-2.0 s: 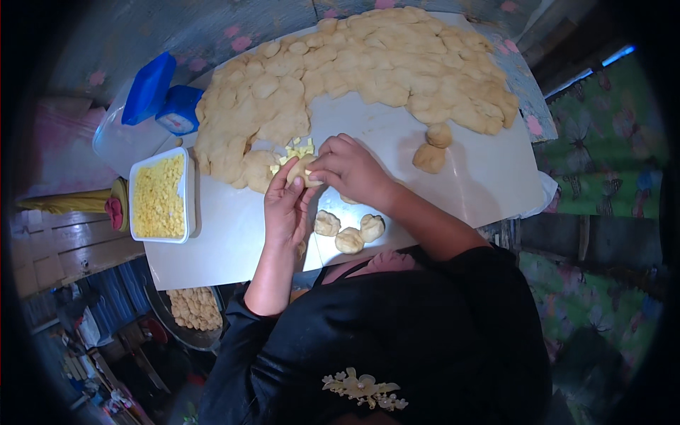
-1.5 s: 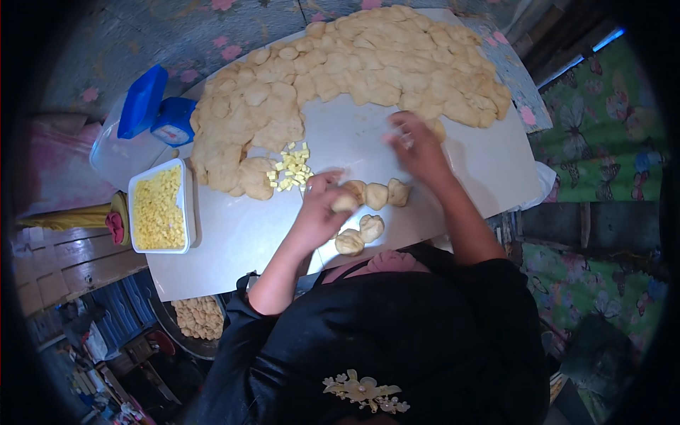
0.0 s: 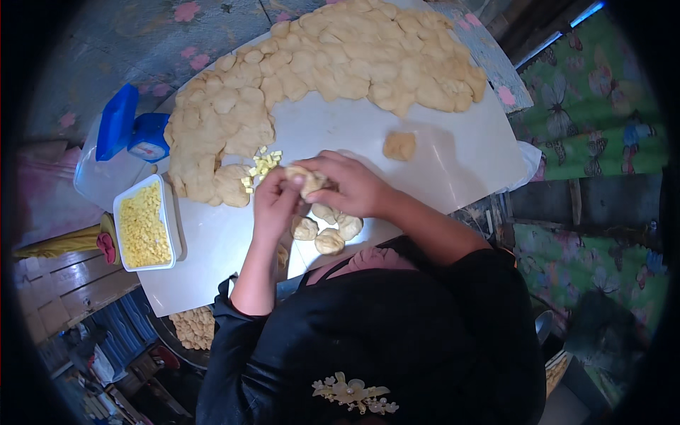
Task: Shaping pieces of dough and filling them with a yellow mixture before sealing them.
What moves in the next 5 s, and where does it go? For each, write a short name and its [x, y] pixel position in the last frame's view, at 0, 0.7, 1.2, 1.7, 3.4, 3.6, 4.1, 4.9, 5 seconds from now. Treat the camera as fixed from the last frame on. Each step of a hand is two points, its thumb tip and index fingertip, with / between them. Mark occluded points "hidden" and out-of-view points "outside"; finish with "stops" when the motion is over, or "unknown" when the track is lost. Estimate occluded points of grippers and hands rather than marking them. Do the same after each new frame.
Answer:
round dough piece: [308, 182] [327, 191] [327, 191] [327, 191] [327, 191] [327, 191] hidden hidden hidden
dough piece: [399, 146] [364, 137] [338, 133] [236, 168] [325, 195] [345, 198] hidden hidden hidden
dough piece: hidden hidden hidden hidden hidden hidden hidden [317, 63] [299, 61]
dough piece: hidden hidden hidden hidden hidden hidden hidden [352, 31] [367, 16]
left hand: [295, 174]/[297, 178] [352, 141]/[364, 121] [338, 127]/[339, 111] [223, 164]/[231, 161] [331, 201]/[336, 178] [326, 163]/[327, 145] [551, 41]/[546, 39] [316, 64]/[311, 60] [294, 54]/[291, 51]
right hand: [316, 190]/[302, 166] [360, 157]/[361, 147] [357, 131]/[354, 121] [300, 154]/[291, 144] [356, 168]/[356, 143] [371, 85]/[373, 69] [358, 65]/[360, 58] [349, 40]/[346, 30] [363, 22]/[361, 16]

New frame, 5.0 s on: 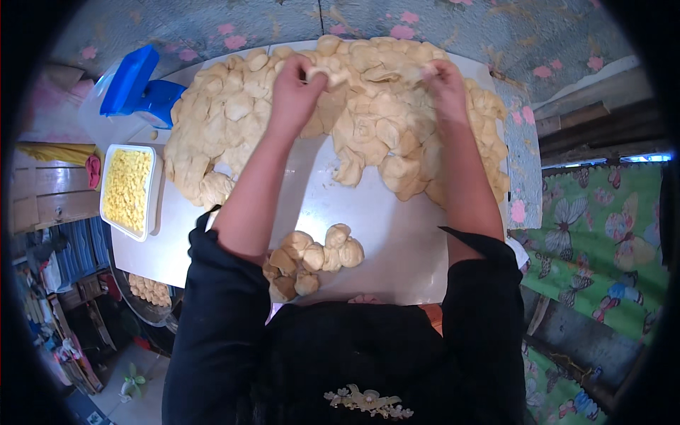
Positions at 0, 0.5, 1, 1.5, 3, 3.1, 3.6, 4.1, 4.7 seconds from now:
dough piece: [329, 93] [318, 179] [225, 193] [233, 206] [238, 252] stops
dough piece: [423, 76] [350, 177] [338, 207] [338, 207] [234, 229] [238, 234] [240, 267] hidden hidden
dough piece: hidden hidden hidden hidden hidden hidden hidden [334, 117] [187, 109]
left hand: [327, 85]/[325, 80] [315, 168]/[325, 167] [213, 210]/[213, 183] [223, 221]/[230, 192] [237, 239]/[244, 208] [240, 240]/[249, 213] [233, 258]/[265, 224] [317, 120]/[337, 108] [164, 105]/[179, 84]
right hand: [416, 77]/[418, 68] [351, 183]/[359, 164] [277, 174]/[266, 169] [232, 225]/[234, 216] [247, 223]/[257, 211] [248, 230]/[258, 213] [255, 266]/[252, 243] [346, 157]/[354, 145] [359, 111]/[364, 98]

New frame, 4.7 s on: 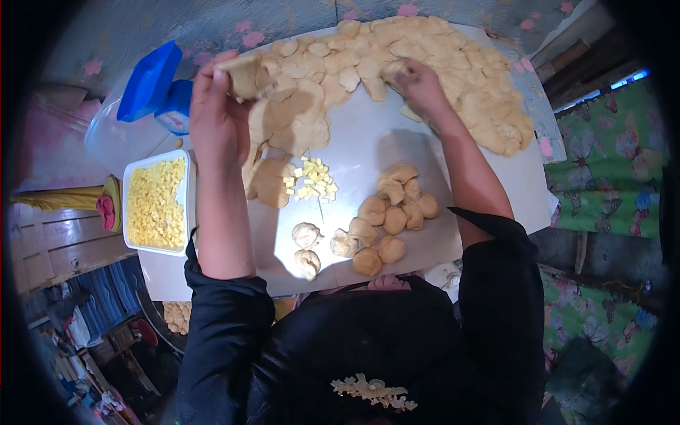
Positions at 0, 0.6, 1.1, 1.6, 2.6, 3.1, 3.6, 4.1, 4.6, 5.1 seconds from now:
dough piece: [244, 78] [278, 187] [287, 196] [298, 203] [360, 228] hidden hidden hidden hidden hidden
dough piece: [409, 106] [405, 137] [405, 137] [405, 137] [405, 144] [352, 133] [335, 185] [336, 242] hidden hidden
bunch of filled dough balls: hidden hidden hidden hidden [371, 235] [371, 235] [371, 235] [371, 235] [371, 235] [381, 223]
small yellow cube: hidden hidden [339, 196] [309, 197] hidden hidden hidden hidden hidden hidden
left hand: [217, 73]/[232, 53] [267, 205]/[277, 172] [275, 203]/[283, 183] [292, 216]/[297, 186] [388, 148]/[400, 137] [357, 126]/[365, 129] [327, 198]/[337, 155] [349, 239]/[349, 187] [321, 280]/[321, 232] [364, 249]/[369, 204]
right hand: [395, 79]/[395, 68] [348, 192]/[344, 183] [354, 199]/[348, 191] [316, 207]/[318, 197] [378, 207]/[383, 200] [360, 186]/[361, 177] [332, 215]/[339, 195] [327, 263]/[340, 226] [415, 160]/[421, 148] [381, 235]/[386, 223]

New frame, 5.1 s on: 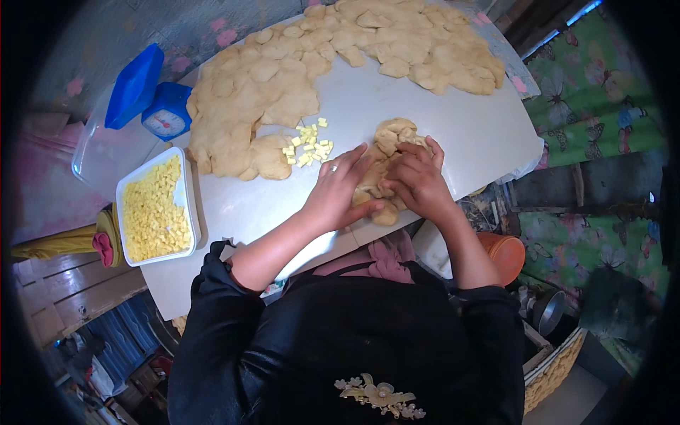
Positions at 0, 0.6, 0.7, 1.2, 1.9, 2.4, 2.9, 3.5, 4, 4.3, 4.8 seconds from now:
bunch of filled dough balls: [388, 170] [387, 177] [391, 175] [389, 177] [391, 182] [272, 302] [167, 361] hidden hidden hidden hidden
dough piece: hidden hidden hidden hidden hidden hidden hidden hidden [351, 56] [351, 56] [377, 63]
small yellow cube: [347, 155] [347, 155] [347, 155] [347, 155] [347, 155] [347, 155] [347, 155] [347, 155] [351, 156] [402, 118] [406, 104]
left hand: [375, 205]/[372, 157] [373, 200]/[369, 180] [377, 193]/[372, 171] [349, 184]/[352, 172] [388, 214]/[380, 167] [277, 302]/[235, 253] [156, 361]/[160, 355] [254, 275]/[252, 267] [272, 157]/[269, 134] [337, 94]/[341, 77] [379, 72]/[368, 65]
right hand: [389, 186]/[392, 173] [393, 161]/[380, 130] [395, 154]/[382, 130] [409, 168]/[394, 136] [405, 195]/[387, 154] [320, 277]/[273, 195] [171, 388]/[159, 377] [279, 252]/[271, 234] [350, 159]/[347, 153] [394, 126]/[391, 119] [402, 111]/[400, 104]

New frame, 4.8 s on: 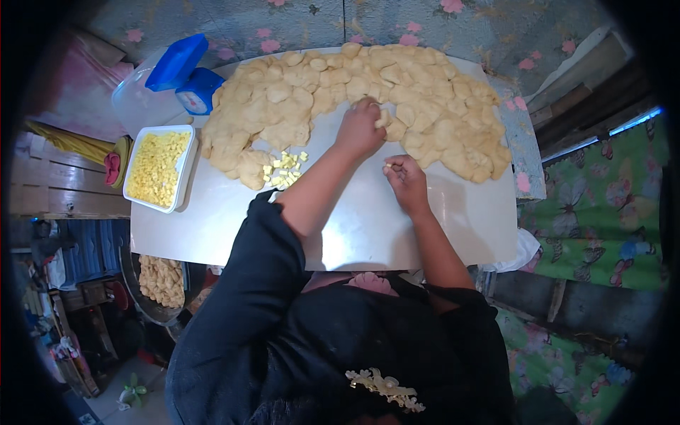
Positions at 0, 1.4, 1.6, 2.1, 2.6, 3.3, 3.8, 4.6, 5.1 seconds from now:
dough piece: [381, 117] [292, 229] stops
dough piece: hidden [319, 166] [281, 212] [281, 199] [309, 194] [323, 229] stops
dough piece: hidden [354, 105] [354, 105] [354, 105] [354, 105] [347, 104] [288, 173] [268, 155] [257, 160]
left hand: [380, 126]/[374, 116] [306, 228]/[300, 199] [290, 211]/[298, 196] [279, 203]/[284, 185] [303, 216]/[303, 182] [317, 205]/[308, 185] [278, 179]/[291, 171] [277, 157]/[282, 154] [264, 156]/[268, 156]
right hand: [386, 170]/[386, 163] [327, 173]/[325, 165] [305, 178]/[301, 169] [296, 188]/[296, 181] [309, 198]/[306, 183] [339, 124]/[340, 111] [313, 158]/[311, 140] [317, 167]/[315, 157] [311, 163]/[314, 152]

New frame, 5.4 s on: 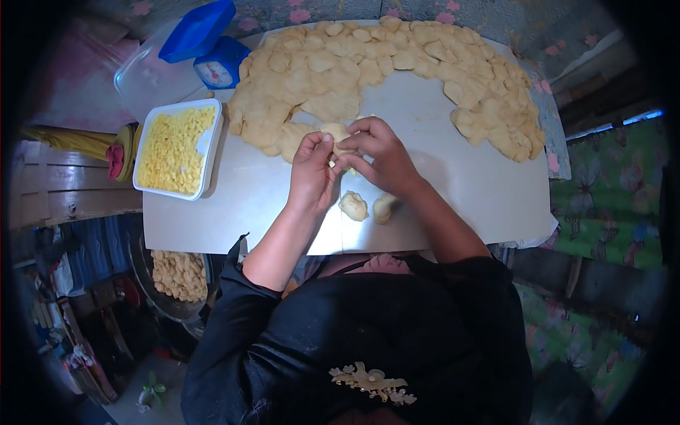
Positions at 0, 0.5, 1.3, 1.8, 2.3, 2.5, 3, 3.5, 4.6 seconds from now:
dough piece: [337, 138] [394, 169] [436, 156] [435, 186] [438, 194] stops
dough piece: hidden hidden [476, 127] [462, 124] [364, 157] [365, 160] [410, 167] hidden hidden
dough piece: hidden hidden hidden hidden hidden hidden [474, 122] [456, 113] [387, 172]
small yellow cube: [375, 140] [383, 168] hidden hidden hidden hidden hidden hidden hidden
small yellow cube: hidden [374, 116] [374, 116] [374, 116] [371, 114] [361, 136] hidden hidden hidden
left hand: [324, 135]/[329, 136] [350, 157]/[359, 153] [403, 159]/[387, 152] [416, 194]/[401, 165] [352, 160]/[356, 150] [348, 160]/[349, 147] [404, 174]/[381, 141] [421, 179]/[413, 158] [373, 172]/[373, 159]
right hand: [352, 159]/[346, 141] [391, 181]/[391, 171] [403, 167]/[399, 150] [450, 92]/[446, 78] [370, 120]/[367, 110] [368, 140]/[359, 128] [394, 178]/[389, 158] [441, 129]/[443, 114] [381, 173]/[363, 152]

